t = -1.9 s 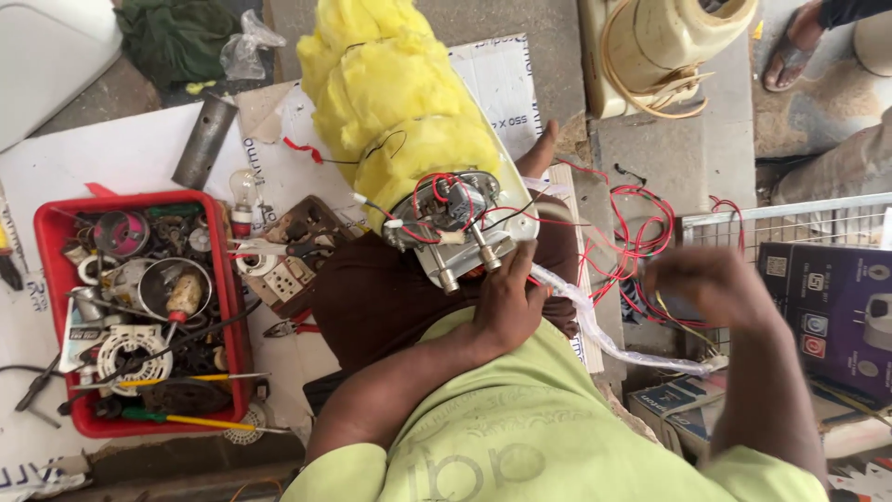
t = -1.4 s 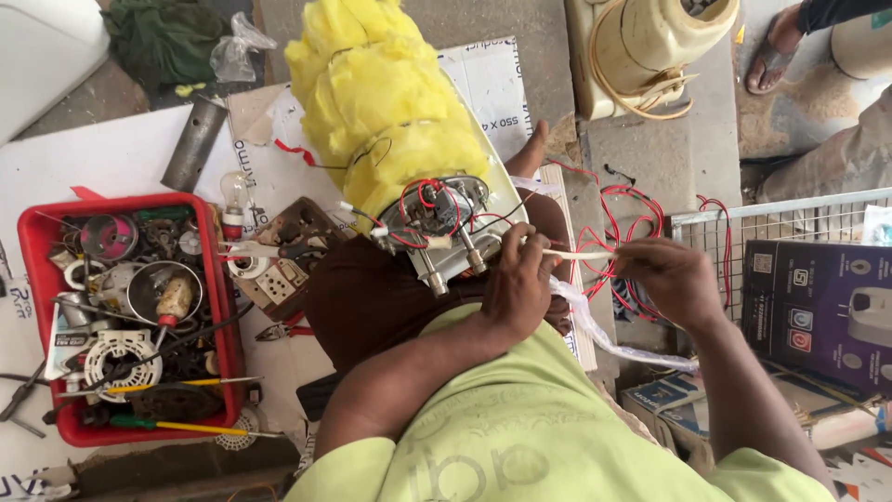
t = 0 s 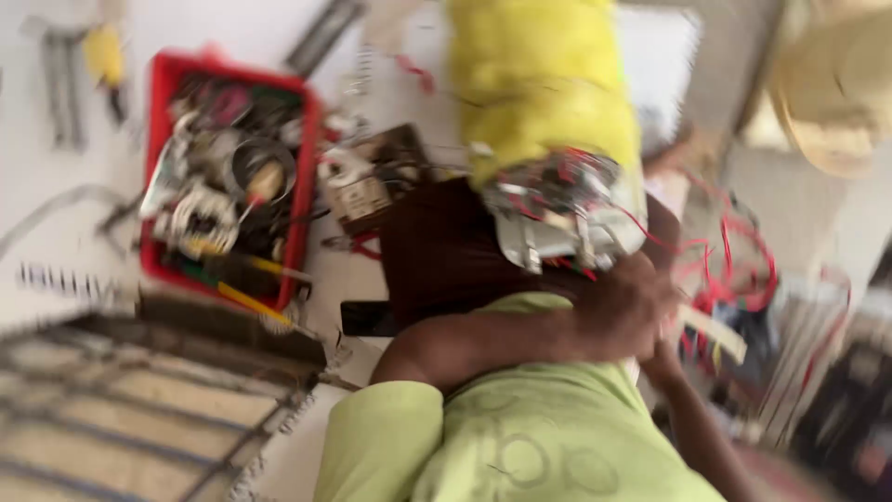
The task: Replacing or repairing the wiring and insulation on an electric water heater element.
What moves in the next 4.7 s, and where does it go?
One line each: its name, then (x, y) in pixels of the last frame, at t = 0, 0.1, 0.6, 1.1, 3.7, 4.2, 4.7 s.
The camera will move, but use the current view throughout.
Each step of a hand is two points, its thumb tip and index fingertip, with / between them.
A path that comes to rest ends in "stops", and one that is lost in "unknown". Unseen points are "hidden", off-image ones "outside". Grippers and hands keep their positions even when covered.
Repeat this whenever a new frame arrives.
white power cord: (708, 328) (701, 336) (649, 202) (679, 199) hidden hidden hidden
yellow-handled pliers: (107, 67) (107, 67) (107, 67) (107, 67) (107, 67) (107, 67) (69, 280)
left hand: (649, 327)/(664, 312) (657, 323)/(664, 313) (401, 252)/(395, 241) (218, 267)/(214, 267) (49, 282)/(88, 248) (31, 279)/(99, 254) (66, 214)/(92, 189)
right hand: (633, 349)/(632, 337) (661, 358)/(650, 353) (700, 249)/(698, 248) (716, 202)/(717, 199) unknown

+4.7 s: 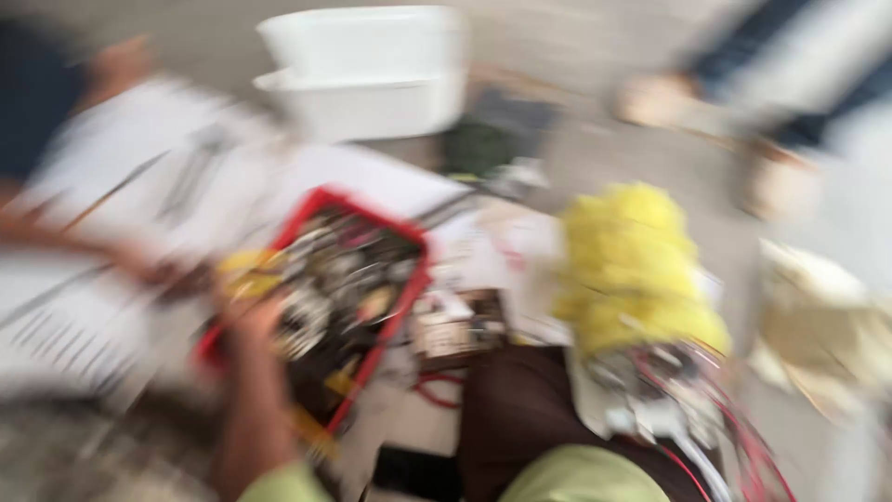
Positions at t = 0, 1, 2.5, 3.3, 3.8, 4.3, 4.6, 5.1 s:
white power cord: hidden outside (851, 500) (793, 436) (797, 455) stops
yellow-handled pliers: (240, 273) outside outside outside outside outside outside outside
left hand: (290, 232)/(302, 226) outside (822, 494)/(817, 498) (774, 463)/(778, 458) (762, 466)/(769, 452) (770, 471)/(769, 456) stops

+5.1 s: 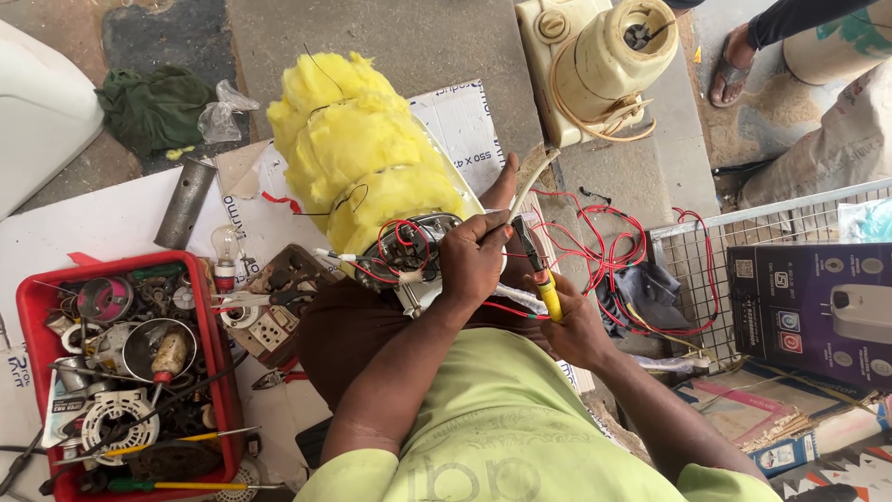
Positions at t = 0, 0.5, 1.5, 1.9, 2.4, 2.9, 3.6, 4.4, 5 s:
white power cord: (523, 195) (523, 196) (527, 201) (527, 204) (527, 198) (522, 194) (523, 196) (532, 199) (521, 227)
yellow-handled pliers: (542, 276) (545, 279) (541, 281) (539, 282) (540, 279) (536, 274) (561, 250) (572, 258) (559, 277)
left hand: (508, 229)/(507, 216) (509, 227)/(507, 219) (507, 230)/(506, 220) (508, 229)/(508, 220) (507, 225)/(509, 215) (504, 223)/(506, 213) (543, 241)/(512, 237) (517, 224)/(509, 215) (516, 239)/(515, 227)
right hand: (550, 326)/(527, 282) (561, 328)/(531, 310) (541, 337)/(521, 289) (537, 336)/(521, 284) (541, 330)/(531, 317) (538, 324)/(521, 298) (581, 285)/(574, 277) (582, 314)/(557, 284) (590, 332)/(559, 306)

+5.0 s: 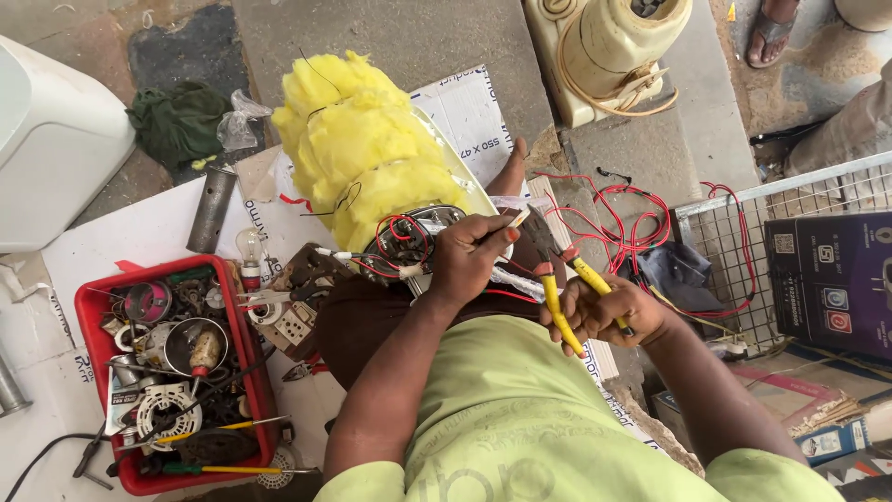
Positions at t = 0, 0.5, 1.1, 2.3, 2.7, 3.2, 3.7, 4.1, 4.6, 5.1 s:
white power cord: (519, 219) (511, 188) (514, 190) (517, 195) (517, 184) (515, 181) (530, 175) (526, 179) (511, 179) (503, 180)
yellow-handled pliers: (560, 268) (552, 276) (540, 269) (547, 269) (556, 238) (550, 246) (553, 260) (550, 262) (554, 231) (556, 232)
left hand: (514, 231)/(513, 219) (495, 218)/(485, 206) (500, 227)/(492, 207) (507, 231)/(504, 218) (542, 235)/(508, 176) (518, 229)/(502, 155) (506, 211)/(508, 195) (505, 213)/(507, 203) (531, 223)/(505, 221) (505, 213)/(483, 191)
right hand: (594, 323)/(560, 297) (565, 330)/(543, 295) (552, 318)/(527, 294) (558, 310)/(543, 307) (570, 272)/(560, 261) (551, 274)/(560, 270) (557, 320)/(548, 306) (557, 312)/(529, 283) (563, 256)/(559, 252) (564, 278)/(549, 275)

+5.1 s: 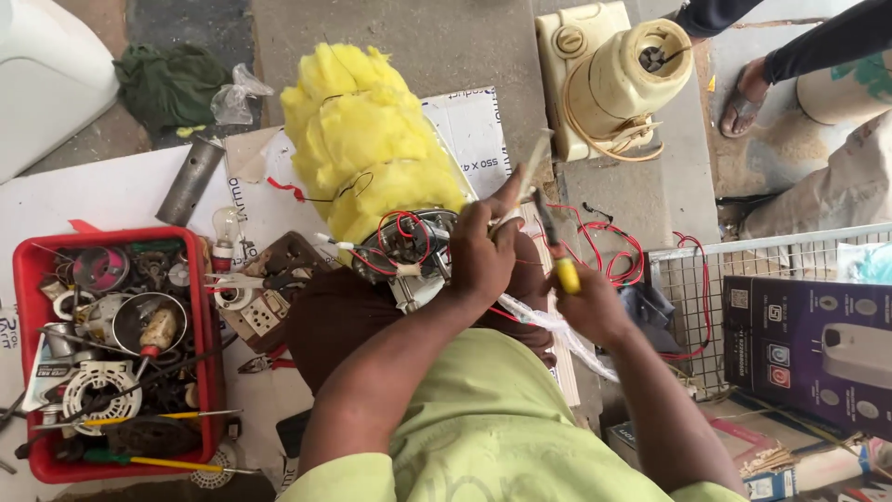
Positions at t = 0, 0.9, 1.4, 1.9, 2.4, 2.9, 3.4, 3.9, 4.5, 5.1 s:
yellow-handled pliers: (557, 251) (551, 279) (545, 279) (548, 282) (550, 280) (548, 252) (541, 237) (569, 245) (529, 272) (524, 272)
left hand: (518, 225)/(501, 199) (517, 225)/(512, 215) (519, 232)/(518, 217) (518, 238)/(518, 223) (528, 239)/(523, 230) (541, 238)/(512, 162) (533, 229)/(519, 204) (507, 216)/(504, 209) (490, 197)/(500, 214) (490, 197)/(496, 213)
right hand: (560, 297)/(545, 292) (547, 330)/(529, 287) (542, 325)/(521, 282) (545, 330)/(523, 285) (557, 315)/(544, 308) (555, 278)/(550, 269) (536, 261)/(552, 267) (564, 302)/(553, 280) (519, 328)/(508, 303) (516, 328)/(502, 302)

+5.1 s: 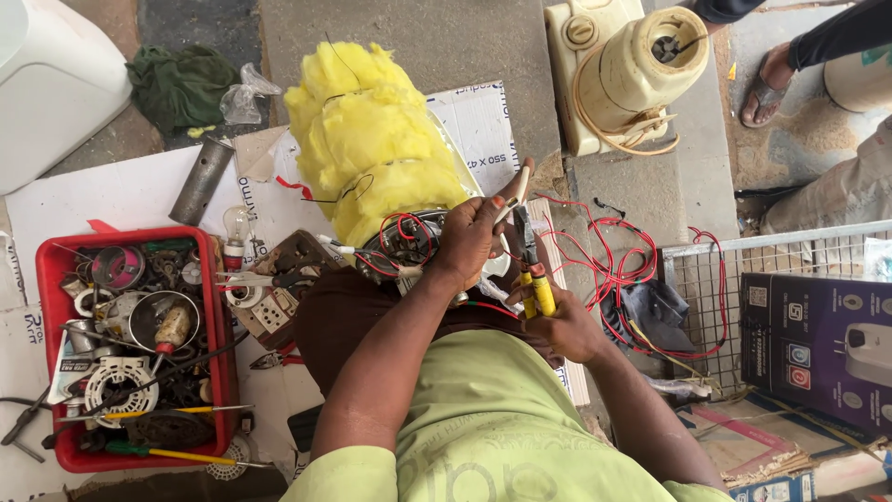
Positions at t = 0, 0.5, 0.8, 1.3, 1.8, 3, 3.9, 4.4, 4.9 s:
white power cord: (517, 198) (516, 199) (516, 200) (518, 189) (503, 182) (528, 209) (545, 249) (538, 257) (548, 218)
yellow-handled pliers: (534, 272) (534, 273) (534, 273) (542, 275) (561, 248) (668, 203) (556, 300) (545, 273) (583, 289)
left hand: (498, 198)/(505, 214) (498, 199)/(507, 216) (501, 201)/(509, 214) (500, 198)/(509, 204) (526, 235)/(493, 227) (539, 249)/(539, 242) (525, 262)/(522, 264) (517, 282)/(523, 271) (534, 249)/(535, 238)
right hand: (526, 328)/(512, 303) (531, 326)/(516, 301) (529, 327)/(515, 302) (517, 324)/(519, 277) (535, 286)/(530, 262) (540, 208)/(531, 221) (548, 321)/(549, 308) (530, 284)/(523, 269) (577, 216)/(568, 210)

